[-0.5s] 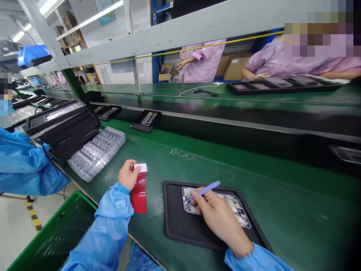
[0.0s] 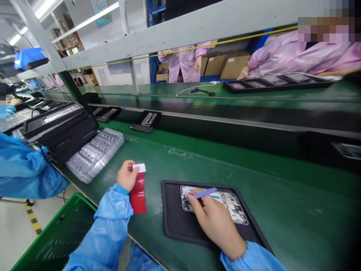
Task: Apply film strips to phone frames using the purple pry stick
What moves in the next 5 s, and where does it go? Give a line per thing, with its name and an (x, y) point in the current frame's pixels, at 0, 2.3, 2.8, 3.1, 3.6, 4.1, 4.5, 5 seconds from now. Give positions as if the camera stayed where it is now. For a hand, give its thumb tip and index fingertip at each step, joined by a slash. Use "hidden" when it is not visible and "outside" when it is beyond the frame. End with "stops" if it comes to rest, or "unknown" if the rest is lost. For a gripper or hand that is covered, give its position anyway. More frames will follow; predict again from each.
purple pry stick: (202, 194) outside hidden hidden (275, 250) outside (294, 261) (267, 246)
left hand: (138, 167)/(135, 163) outside outside outside (261, 265)/(259, 259) (265, 246)/(268, 245) (243, 238)/(246, 226) (244, 245)/(247, 227)

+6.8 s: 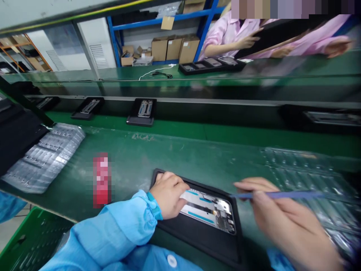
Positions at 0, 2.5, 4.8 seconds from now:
purple pry stick: (276, 195) (181, 118) hidden
red film backing sheet: (102, 180) (105, 182) (153, 241)
left hand: (187, 201)/(190, 189) (104, 168)/(100, 158) (177, 221)/(175, 218)
right hand: (248, 192)/(231, 187) (177, 126)/(175, 118) unknown

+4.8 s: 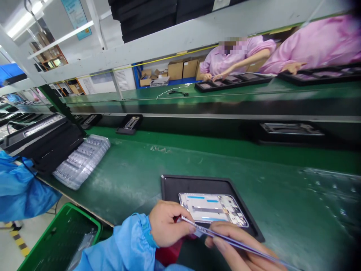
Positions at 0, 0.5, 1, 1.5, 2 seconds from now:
purple pry stick: hidden hidden (243, 223) (197, 192) (195, 193)
red film backing sheet: (172, 248) (169, 251) (167, 239) (143, 204) (143, 204)
left hand: (196, 227)/(194, 225) (195, 229)/(194, 226) (180, 215)/(181, 210) (146, 178)/(144, 174) (146, 178)/(145, 175)

